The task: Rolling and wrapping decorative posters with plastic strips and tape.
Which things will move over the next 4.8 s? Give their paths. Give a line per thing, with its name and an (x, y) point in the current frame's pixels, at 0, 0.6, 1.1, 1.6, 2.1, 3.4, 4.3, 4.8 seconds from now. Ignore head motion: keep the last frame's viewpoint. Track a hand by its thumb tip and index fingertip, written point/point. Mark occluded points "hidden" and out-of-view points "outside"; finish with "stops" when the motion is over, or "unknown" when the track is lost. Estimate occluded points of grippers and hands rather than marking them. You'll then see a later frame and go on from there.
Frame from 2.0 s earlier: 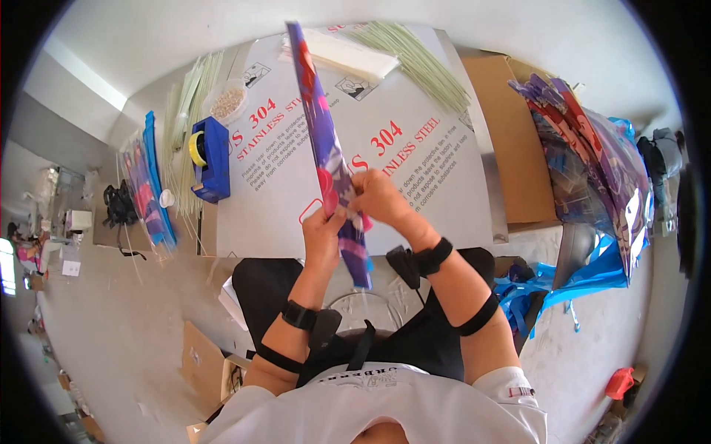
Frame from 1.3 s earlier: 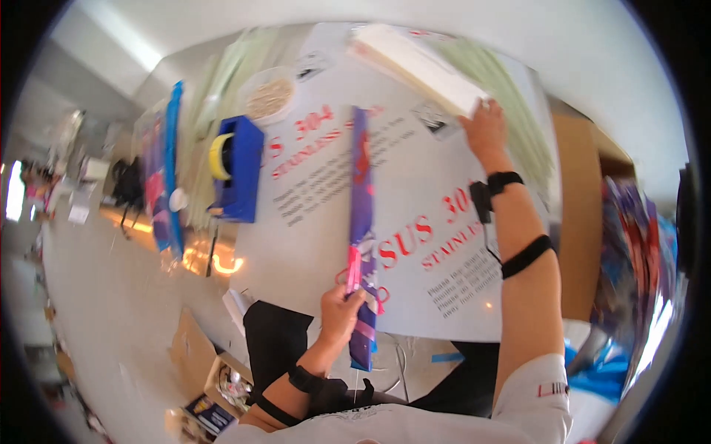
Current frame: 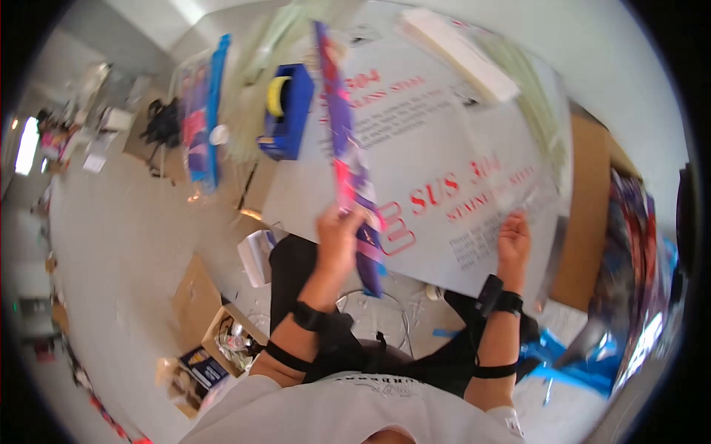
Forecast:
rolled purple printed poster: (348, 166) (343, 268) (331, 275) (288, 269) (275, 292) (454, 155) (401, 137) (400, 193)
clear plastic sleeve: (494, 155) (546, 219) (519, 222) (529, 253) (496, 252) (500, 119) (399, 96) (400, 160)
left hand: (363, 209)/(365, 209) (285, 306)/(281, 298) (273, 322)/(274, 316) (239, 320)/(242, 314) (211, 332)/(210, 328) (345, 292)/(343, 266) (387, 225)/(385, 221) (402, 254)/(402, 254)
right hand: (526, 216)/(523, 211) (541, 238)/(538, 231) (483, 244)/(489, 228) (458, 265)/(450, 251) (393, 253)/(414, 240) (377, 332)/(418, 314) (420, 187)/(412, 204) (420, 201)/(420, 217)

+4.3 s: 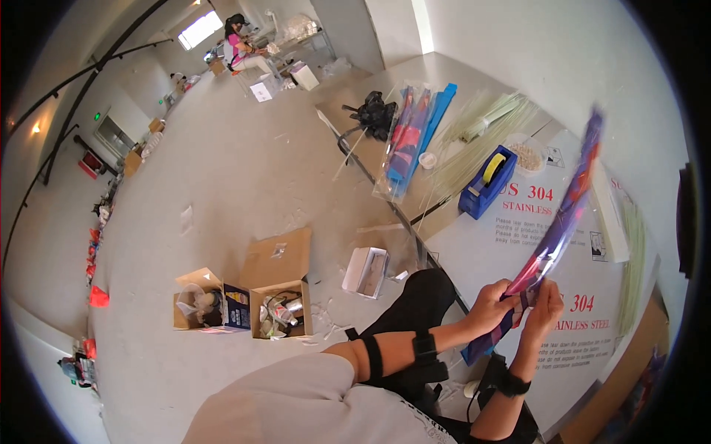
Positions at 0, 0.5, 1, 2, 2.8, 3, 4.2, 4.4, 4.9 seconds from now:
rolled purple printed poster: (553, 244) (524, 286) (517, 281) (520, 278) (541, 240) (543, 251) (551, 236) stops
clear plastic sleeve: (567, 216) (537, 262) (531, 259) (523, 271) (539, 246) (541, 255) (549, 242) stops
left hand: (517, 296)/(516, 294) (500, 329)/(496, 331) (469, 359)/(468, 364) (455, 380)/(458, 377) (485, 350)/(489, 342) (484, 348)/(486, 337) (498, 337)/(510, 327) (501, 329)/(517, 313) (487, 345)/(511, 327)
right hand: (548, 283)/(537, 292) (528, 302)/(522, 313) (514, 304)/(507, 316) (491, 332)/(484, 346) (511, 328)/(502, 335) (508, 325)/(501, 337) (519, 340)/(533, 319) (504, 345)/(515, 322) (509, 361)/(527, 340)

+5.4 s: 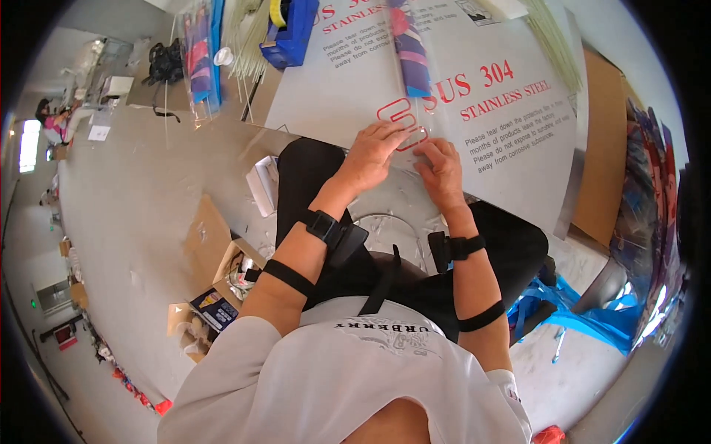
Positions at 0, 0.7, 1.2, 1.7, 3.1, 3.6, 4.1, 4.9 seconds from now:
left hand: (387, 154)/(409, 134) (386, 158)/(413, 137) (383, 164)/(415, 142) (388, 167)/(417, 143) (413, 152)/(431, 139) (391, 158)/(400, 149) (390, 147)/(387, 146) (391, 143)/(380, 147)
right hand: (420, 165)/(419, 154) (417, 163)/(416, 159) (415, 164)/(410, 151) (435, 162)/(437, 159) (474, 179)/(481, 180) (445, 168)/(422, 144) (422, 151)/(427, 147) (419, 142)/(431, 143)

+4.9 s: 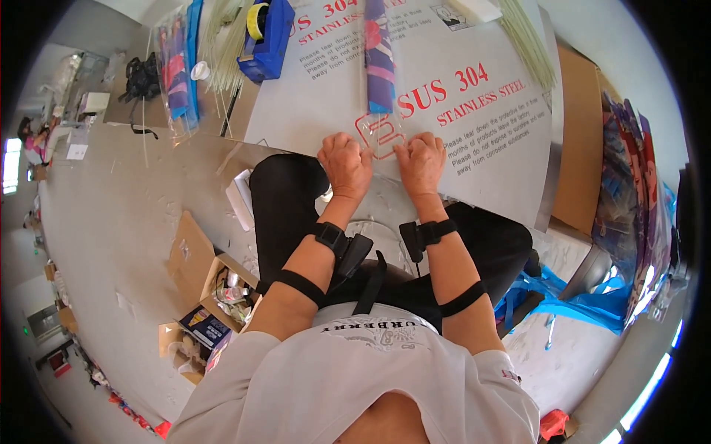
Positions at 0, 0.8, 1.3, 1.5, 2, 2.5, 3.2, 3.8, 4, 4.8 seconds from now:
rolled purple printed poster: (377, 39) (364, 45) (191, 25) (183, 47) (178, 61) (175, 64) (175, 64) (175, 64) (175, 64) hidden
clear plastic sleeve: (378, 44) (365, 52) (192, 32) (183, 53) (178, 66) (175, 69) (175, 69) (175, 69) (175, 69) hidden
purple mermaid poster with blue streamers: hidden hidden hidden hidden (663, 228) (664, 229) (515, 184) (424, 192) (444, 240) outside
left hand: (369, 152)/(359, 156) (367, 139)/(363, 139) (211, 109)/(215, 114) (191, 101)/(195, 105) (168, 119)/(161, 116) (292, 106)/(292, 103) (428, 165)/(454, 155) (424, 232)/(413, 216) (392, 271)/(388, 253) (342, 10)/outside
right hand: (396, 149)/(408, 149) (378, 161)/(377, 162) (407, 176)/(406, 179) (431, 189)/(430, 194) (593, 214)/(591, 222) (652, 256)/(650, 254) (515, 252)/(524, 256) (516, 260)/(518, 257) (514, 299)/(514, 291) (656, 218)/(663, 208)

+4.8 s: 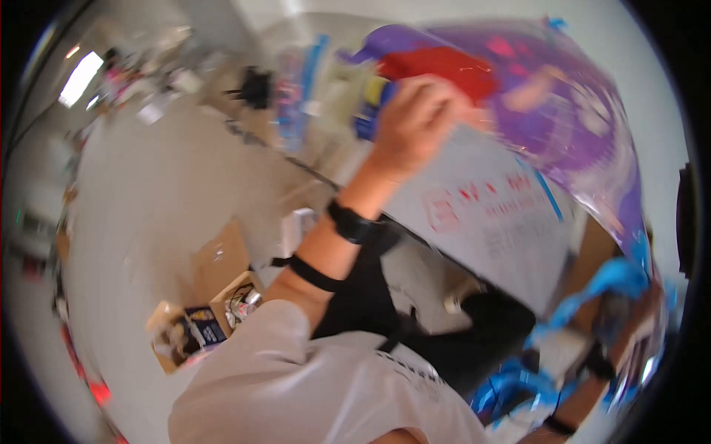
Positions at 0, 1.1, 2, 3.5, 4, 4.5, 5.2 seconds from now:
purple mermaid poster with blue streamers: (539, 105) (486, 208) (487, 212) (481, 199) stops
left hand: (458, 119)/(465, 109) (417, 213)/(420, 212) (418, 232)/(423, 221) (437, 211)/(443, 192) (390, 221)/(391, 189) (384, 220)/(385, 187) (529, 289)/(547, 274)
right hand: (650, 303)/(658, 292) (527, 264)/(523, 256) (453, 259)/(471, 232) (435, 276)/(448, 241) (439, 276)/(454, 239) (464, 270)/(495, 254) (479, 276)/(505, 266)

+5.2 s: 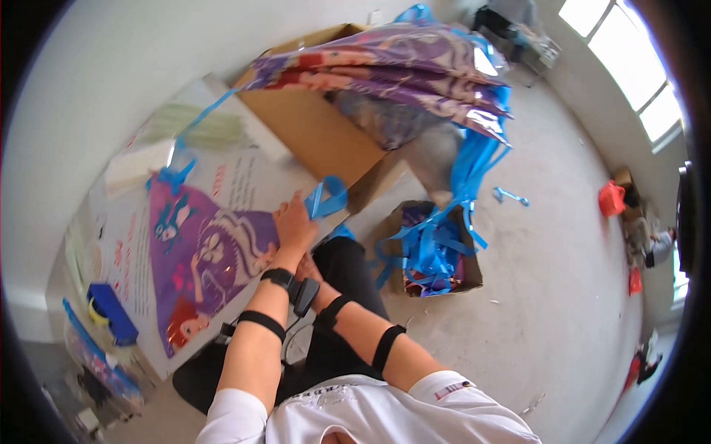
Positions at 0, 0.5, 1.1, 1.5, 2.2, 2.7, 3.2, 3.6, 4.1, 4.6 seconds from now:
left hand: (310, 221)/(303, 194) (188, 271)/(174, 250) (146, 311)/(127, 302) (284, 244)/(267, 236) (252, 263)/(239, 261) (193, 324)/(191, 322) (188, 330)/(183, 331) (189, 336)/(182, 336) (193, 340)/(184, 340) (185, 338)/(185, 335)
right hand: (289, 263)/(284, 236) (275, 278)/(268, 244) (284, 286)/(278, 244) (285, 285)/(277, 246) (285, 254)/(281, 224) (287, 262)/(286, 220) (291, 254)/(290, 214) unknown

